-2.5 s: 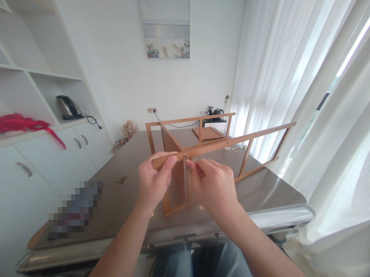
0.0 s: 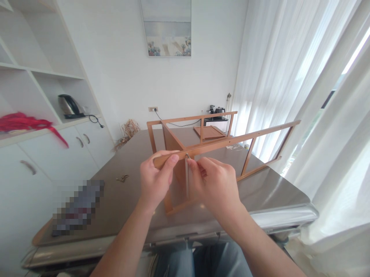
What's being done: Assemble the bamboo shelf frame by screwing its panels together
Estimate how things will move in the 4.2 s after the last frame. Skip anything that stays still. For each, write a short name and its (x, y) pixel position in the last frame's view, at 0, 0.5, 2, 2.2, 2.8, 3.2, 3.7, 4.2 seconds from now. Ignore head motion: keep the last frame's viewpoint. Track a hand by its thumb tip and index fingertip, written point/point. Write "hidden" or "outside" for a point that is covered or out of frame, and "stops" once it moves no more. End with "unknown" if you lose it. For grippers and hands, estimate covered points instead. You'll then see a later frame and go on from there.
small metal hex key: (188, 158) (188, 158) (202, 189) (202, 195) (203, 204) (189, 197) stops
left hand: (176, 155)/(178, 156) (176, 155)/(178, 156) (182, 209)/(183, 205) (183, 205)/(182, 204) (180, 189)/(177, 187) (179, 190)/(176, 187) stops
right hand: (193, 162)/(203, 179) (193, 161)/(205, 180) (202, 189)/(200, 197) (203, 195)/(201, 201) (197, 202)/(193, 203) (192, 200)/(188, 201) (191, 200)/(189, 207) (191, 200)/(189, 206)

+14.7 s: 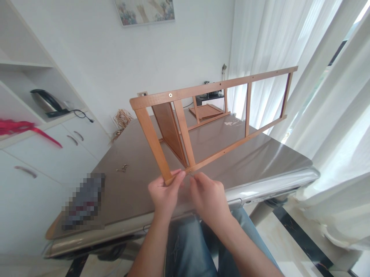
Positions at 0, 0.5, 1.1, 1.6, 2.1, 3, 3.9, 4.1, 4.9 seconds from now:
bamboo shelf frame: (197, 122) (201, 122) (204, 130) (206, 124) stops
small metal hex key: (193, 176) (199, 166) (210, 148) (195, 138) stops
left hand: (183, 171)/(180, 170) (188, 181)/(185, 180) (189, 187)/(186, 184) (169, 141)/(172, 135) (168, 143)/(172, 138) stops
right hand: (193, 179)/(194, 189) (209, 173)/(206, 180) (214, 152)/(205, 153) (201, 144)/(204, 157) (203, 142)/(206, 154) (202, 142)/(210, 158) (200, 143)/(214, 162) stops

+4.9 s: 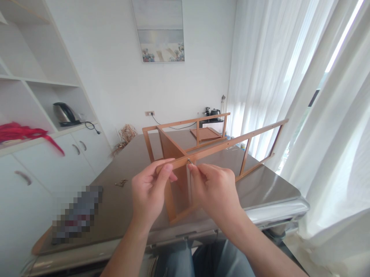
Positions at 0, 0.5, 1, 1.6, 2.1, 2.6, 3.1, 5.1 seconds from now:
bamboo shelf frame: (201, 155) (201, 154) (201, 154) (198, 154) (195, 153) (204, 152) (208, 150) hidden
small metal hex key: (190, 162) (190, 163) (190, 162) (190, 163) (191, 163) (188, 163) (184, 164) (181, 164)
left hand: (171, 165)/(174, 161) (170, 165)/(174, 161) (170, 165)/(174, 161) (169, 165)/(174, 162) (169, 165)/(175, 162) (165, 167)/(168, 167) (165, 167)/(167, 171) unknown
right hand: (194, 167)/(206, 186) (194, 167)/(202, 186) (194, 167)/(205, 186) (192, 168)/(200, 184) (192, 168)/(198, 184) (193, 167)/(201, 186) (187, 170)/(195, 186) (182, 170)/(186, 183)

